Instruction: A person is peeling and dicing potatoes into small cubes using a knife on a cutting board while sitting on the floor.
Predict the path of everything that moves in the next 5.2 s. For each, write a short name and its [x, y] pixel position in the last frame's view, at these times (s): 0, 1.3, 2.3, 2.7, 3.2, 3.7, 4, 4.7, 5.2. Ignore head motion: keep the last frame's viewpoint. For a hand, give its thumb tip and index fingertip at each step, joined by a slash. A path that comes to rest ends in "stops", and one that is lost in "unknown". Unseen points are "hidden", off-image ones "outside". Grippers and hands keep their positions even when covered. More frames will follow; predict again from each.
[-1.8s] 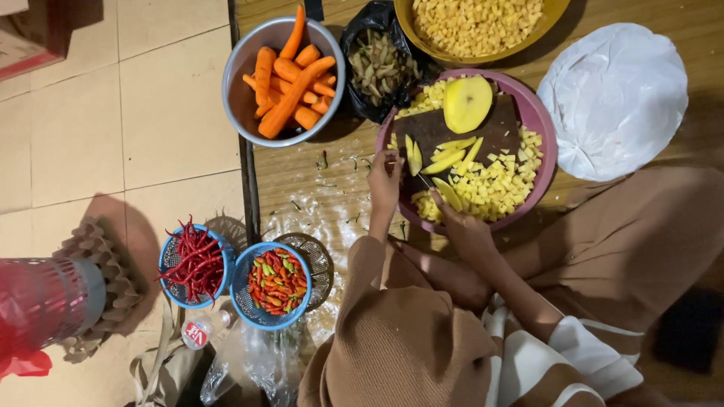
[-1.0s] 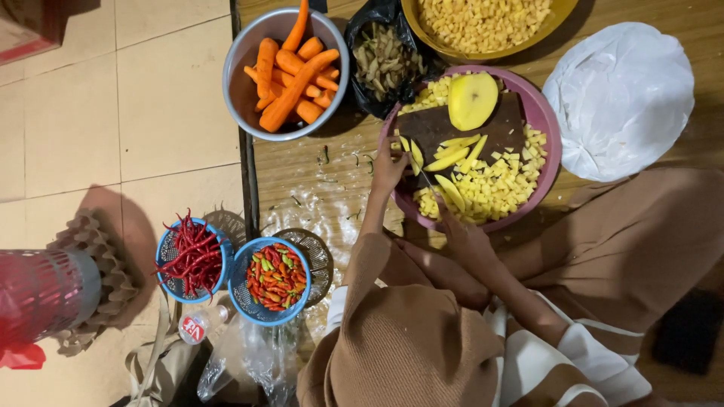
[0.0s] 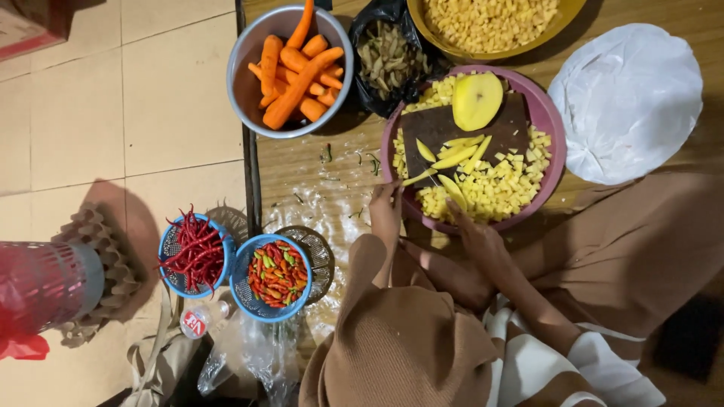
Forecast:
small kitchen knife: [442, 190] [434, 195] [432, 198] [467, 177] [487, 187] [480, 187] [443, 195] [432, 193] [431, 195]
thick curved potato wedge: [452, 191] [452, 191] [452, 191] [452, 191] [458, 200] [428, 183] [420, 187] [418, 184] [415, 184]
left hand: [400, 189]/[400, 181] [403, 198]/[401, 194] [412, 191]/[410, 191] [431, 175]/[428, 174] [446, 199]/[443, 185] [414, 196]/[416, 196] [420, 198]/[420, 201] [416, 196]/[417, 195] [415, 192]/[416, 197]
right hand: [459, 228]/[447, 202] [455, 235]/[438, 207] [456, 234]/[440, 209] [487, 219]/[479, 193] [501, 226]/[492, 200] [492, 228]/[487, 215] [466, 238]/[457, 207] [442, 198]/[450, 206] [437, 211]/[442, 210]

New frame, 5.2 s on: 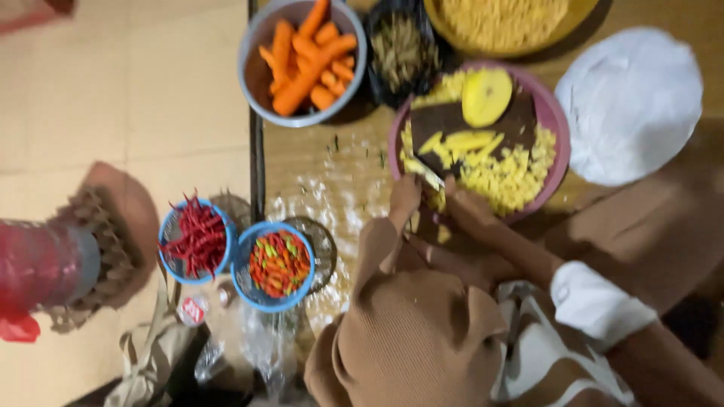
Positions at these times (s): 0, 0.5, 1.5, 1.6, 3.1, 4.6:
small kitchen knife: [436, 181] [446, 163] [457, 182] [457, 183] [457, 182] [439, 186]
thick curved potato wedge: [420, 170] [429, 173] [436, 166] [437, 167] [438, 163] [417, 173]
left hand: [418, 179]/[419, 184] [416, 175]/[418, 158] [421, 182]/[422, 174] [423, 181]/[424, 174] [428, 176]/[425, 169] [417, 180]/[418, 177]
right hand: [442, 197]/[446, 197] [458, 190]/[469, 177] [479, 227]/[465, 196] [479, 228]/[465, 196] [475, 223]/[462, 189] [465, 223]/[448, 197]

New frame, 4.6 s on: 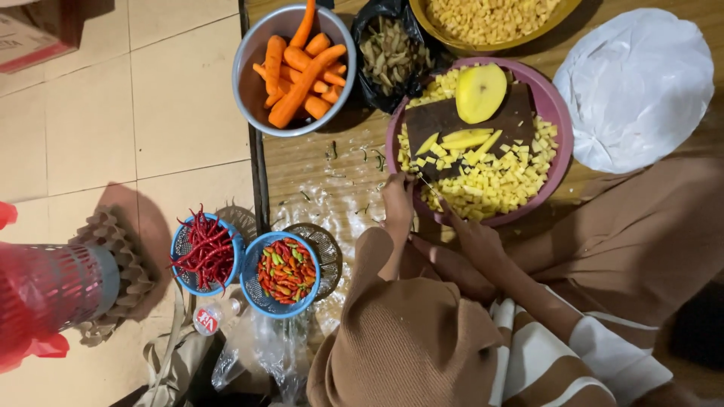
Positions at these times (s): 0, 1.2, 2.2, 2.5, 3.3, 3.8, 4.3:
small kitchen knife: [432, 190] [478, 174] [455, 184] [462, 177] [450, 183] [440, 185] [422, 169]
short tapered potato strip: [427, 144] hidden [431, 160] [432, 163] [433, 165] [426, 169] hidden
left hand: [413, 184]/[413, 181] [429, 150]/[424, 137] [424, 167]/[422, 158] [432, 170]/[429, 164] [424, 175]/[424, 174] [416, 179]/[418, 176] [416, 176]/[415, 175]
right hand: [461, 225]/[441, 200] [496, 220]/[491, 189] [469, 223]/[464, 191] [473, 216]/[468, 183] [472, 219]/[456, 190] [462, 222]/[445, 192] [444, 203]/[426, 179]

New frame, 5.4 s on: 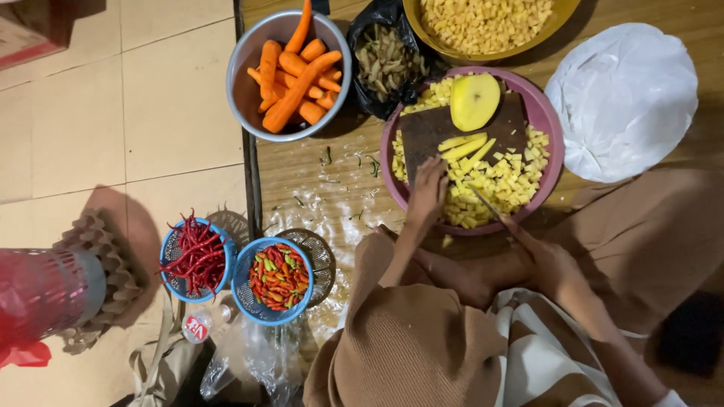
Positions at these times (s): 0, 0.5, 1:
small kitchen knife: [486, 205] [512, 186] [475, 226]
long potato strip: [463, 149] [460, 143] [417, 156]
left hand: [447, 177]/[445, 161] [453, 154]/[447, 141] [417, 172]/[414, 165]
right hand: [516, 254]/[504, 219] [539, 239]/[529, 201] [478, 250]/[472, 231]

